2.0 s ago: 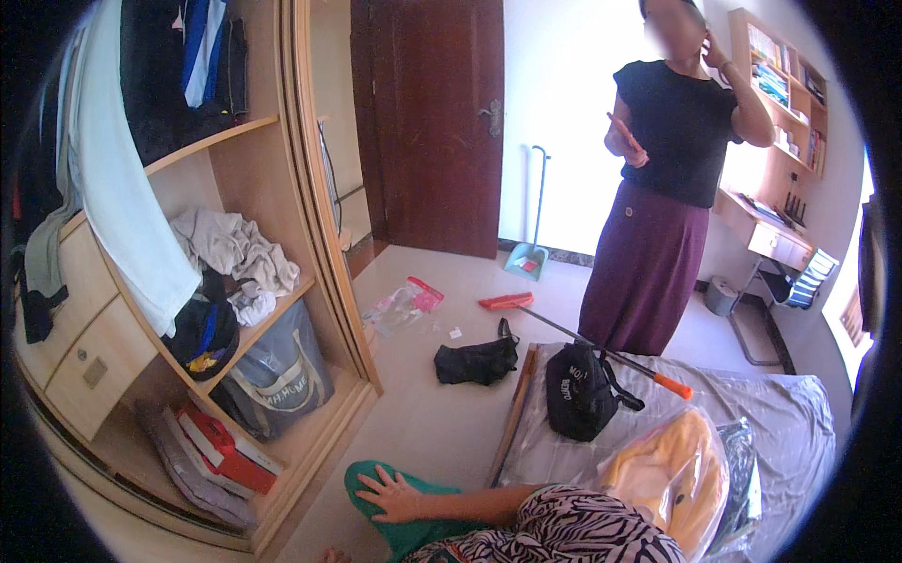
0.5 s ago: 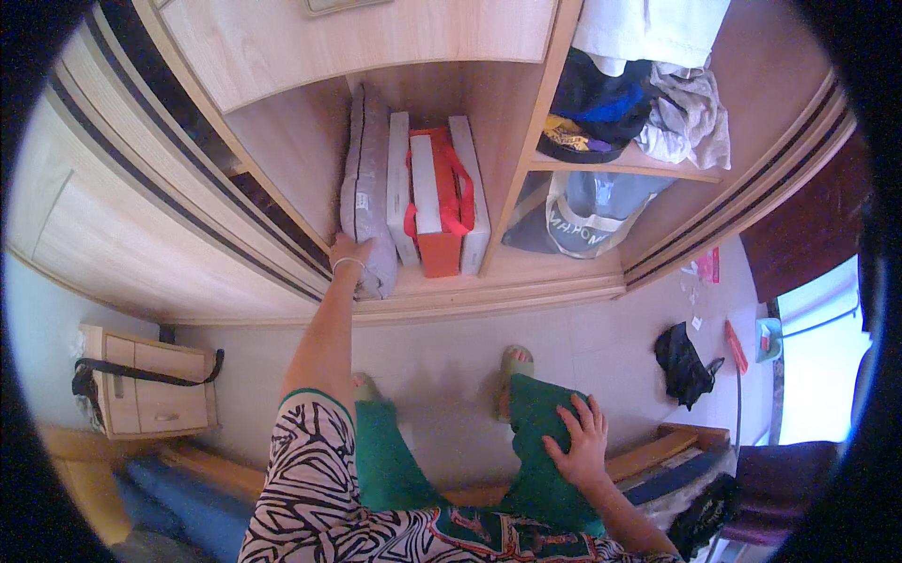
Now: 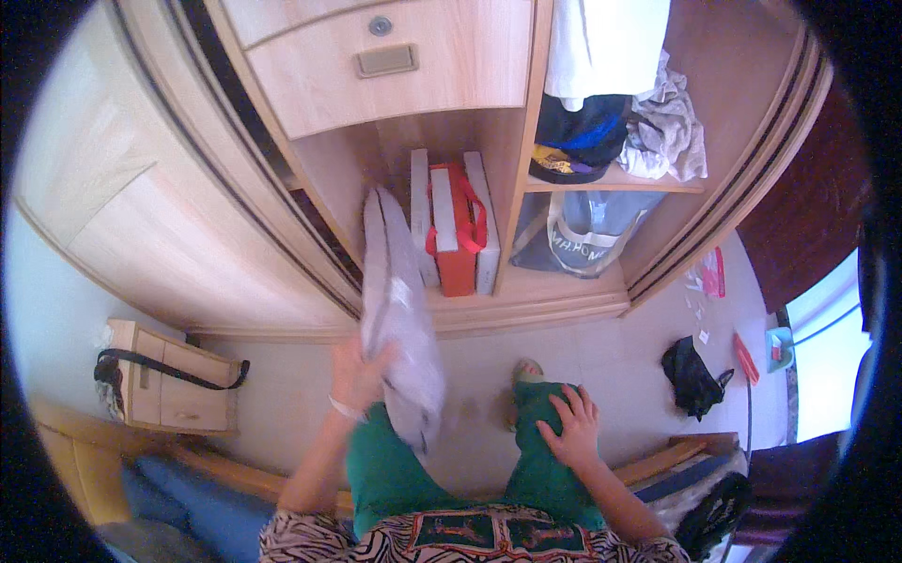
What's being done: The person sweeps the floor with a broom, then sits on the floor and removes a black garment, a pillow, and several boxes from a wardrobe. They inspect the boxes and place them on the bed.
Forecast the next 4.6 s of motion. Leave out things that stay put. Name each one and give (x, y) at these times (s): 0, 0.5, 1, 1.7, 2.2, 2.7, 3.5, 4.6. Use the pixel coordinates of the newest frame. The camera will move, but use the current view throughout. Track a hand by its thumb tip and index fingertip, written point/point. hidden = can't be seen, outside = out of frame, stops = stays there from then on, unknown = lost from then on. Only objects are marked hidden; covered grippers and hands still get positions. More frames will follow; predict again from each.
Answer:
lilac patterned pillow: (400, 317) (547, 445) (576, 475) (665, 480) (665, 483) (768, 466) outside outside
left hand: (392, 349)/(384, 342) outside/(570, 552) outside (618, 469)/(628, 422) (476, 405)/(486, 407) (476, 379)/(476, 362) (450, 379)/(452, 373) (446, 382)/(450, 373)
right hand: (540, 426)/(555, 398) (577, 419)/(571, 400) (678, 445)/(662, 433) (706, 459)/(709, 413) (764, 449)/(746, 415) unknown

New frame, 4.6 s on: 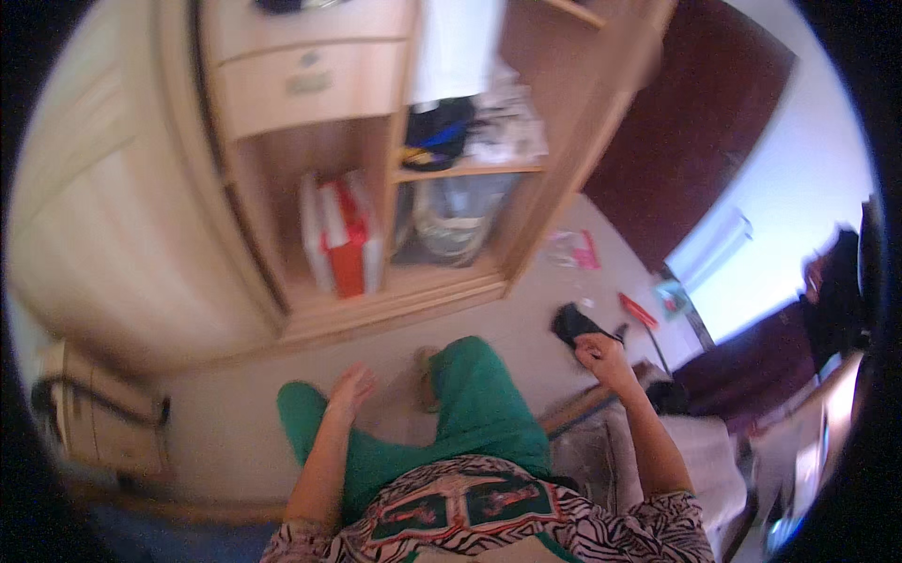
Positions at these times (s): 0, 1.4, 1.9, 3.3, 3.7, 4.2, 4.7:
white and gold box lid: (314, 232) (303, 222) (318, 281) (425, 303) (420, 297) (414, 302) (425, 310)
left hand: (360, 369)/(361, 364) (335, 318)/(331, 310) (299, 313)/(294, 309) (358, 319)/(345, 297) (356, 312)/(345, 294) (330, 295)/(326, 285) (340, 295)/(349, 293)
right hand: (577, 352)/(577, 341) (301, 251)/(315, 228) (356, 289)/(364, 265) (523, 307)/(503, 309) (518, 293)/(501, 300) (506, 283)/(490, 293) (514, 299)/(501, 304)

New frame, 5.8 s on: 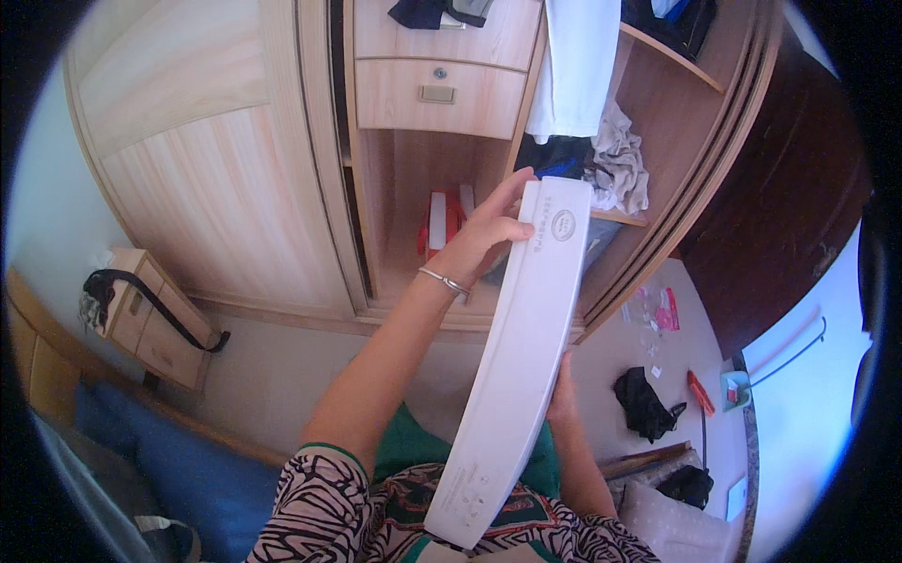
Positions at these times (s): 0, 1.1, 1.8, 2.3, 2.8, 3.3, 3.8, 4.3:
white and gold box lid: (519, 359) (596, 381) (614, 404) (603, 403) (512, 352) (543, 352) (509, 348) (426, 364)
white box base: (493, 338) (498, 352) (477, 343) (484, 343) (423, 354) (448, 379) hidden hidden
left hand: (532, 229)/(539, 181) (495, 235)/(502, 214) (461, 224)/(478, 224) (480, 228)/(497, 240) (465, 262)/(468, 262) (502, 300)/(495, 257) (458, 313)/(453, 251) (346, 317)/(366, 328)
right hand: (570, 353)/(538, 345) (685, 271)/(662, 267) (717, 304)/(692, 282) (695, 279)/(669, 272) (571, 224)/(583, 209) (596, 229)/(607, 217) (508, 326)/(535, 293) (397, 387)/(405, 354)

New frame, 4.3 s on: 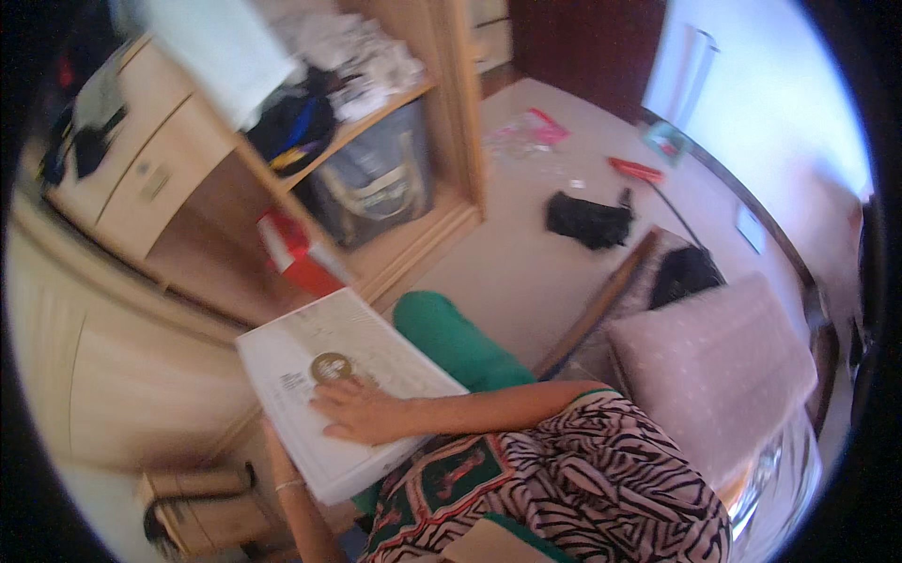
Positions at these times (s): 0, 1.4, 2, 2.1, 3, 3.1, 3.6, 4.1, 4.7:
white and gold box lid: (345, 387) (315, 423) (239, 443) (236, 436) (276, 414) (265, 418) (230, 430) (237, 429) (244, 427)
left hand: (263, 410)/(288, 399) (297, 484)/(306, 468) (225, 537)/(220, 504) (229, 537)/(228, 494) (242, 489)/(241, 464) (232, 494)/(226, 462) (138, 465)/(134, 432) (143, 451)/(144, 429) (143, 443)/(145, 420)
right hand: (332, 433)/(317, 401) (367, 384)/(374, 375) (343, 423)/(321, 379) (341, 409)/(324, 368) (369, 362)/(359, 337) (369, 359)/(360, 336) (362, 359)/(351, 329) (363, 356)/(350, 331) (308, 244)/(306, 226)

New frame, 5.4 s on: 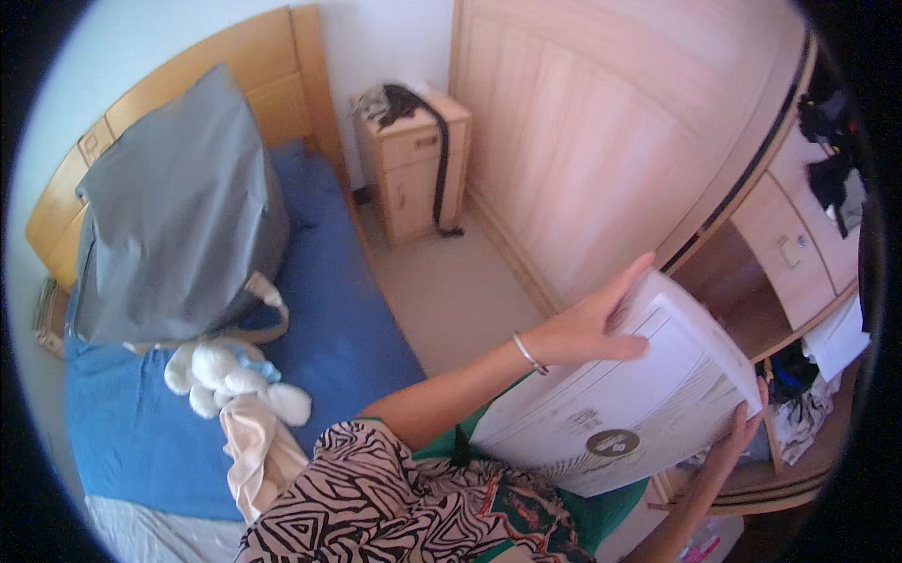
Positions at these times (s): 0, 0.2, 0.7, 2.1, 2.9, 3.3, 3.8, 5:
white and gold box lid: (627, 401) (640, 391) (581, 388) outside outside stops
red patterned gift bag with box: (702, 328) (702, 328) (702, 328) (702, 328) (702, 328) (632, 285) (624, 283) (544, 344)
left hand: (646, 349)/(644, 263) (617, 376)/(607, 302) (530, 395)/(528, 389) (458, 337)/(466, 336) (524, 337)/(530, 332) (526, 334)/(531, 331) (529, 333)/(535, 329) (507, 329)/(497, 344)
right hand: (746, 404)/(761, 381) (746, 400)/(757, 376) (614, 448)/(600, 443) outside (612, 302)/(635, 298) (618, 302)/(637, 310) (614, 304)/(622, 308) (591, 319)/(596, 327)

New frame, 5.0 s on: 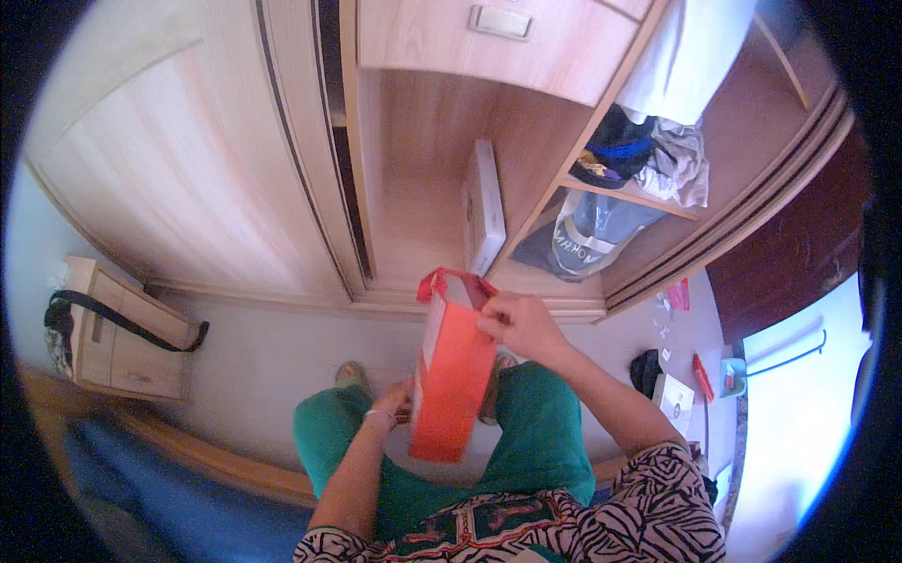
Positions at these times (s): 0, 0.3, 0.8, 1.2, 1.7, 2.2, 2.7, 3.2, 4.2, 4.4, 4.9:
red patterned gift bag with box: (451, 366) (473, 380) (547, 435) (602, 499) (598, 482) (600, 495) (613, 503) (602, 512) (572, 478) (576, 478) (572, 400)
left hand: (398, 366)/(402, 377) (435, 401)/(437, 405) (480, 449)/(482, 389) (592, 552)/(621, 460) (585, 509)/(585, 438) (583, 506)/(586, 445) outside/(607, 521) (494, 499)/(503, 478) (486, 438)/(484, 404) (457, 434)/(453, 413) (381, 483)/(391, 386)
right hand: (477, 320)/(484, 317) (518, 407)/(527, 399) outside outside outside/(628, 536) (645, 557)/(648, 543) (658, 502)/(667, 490) (664, 501)/(681, 467) (623, 527)/(614, 502) (630, 536)/(631, 505) (705, 402)/(712, 344)

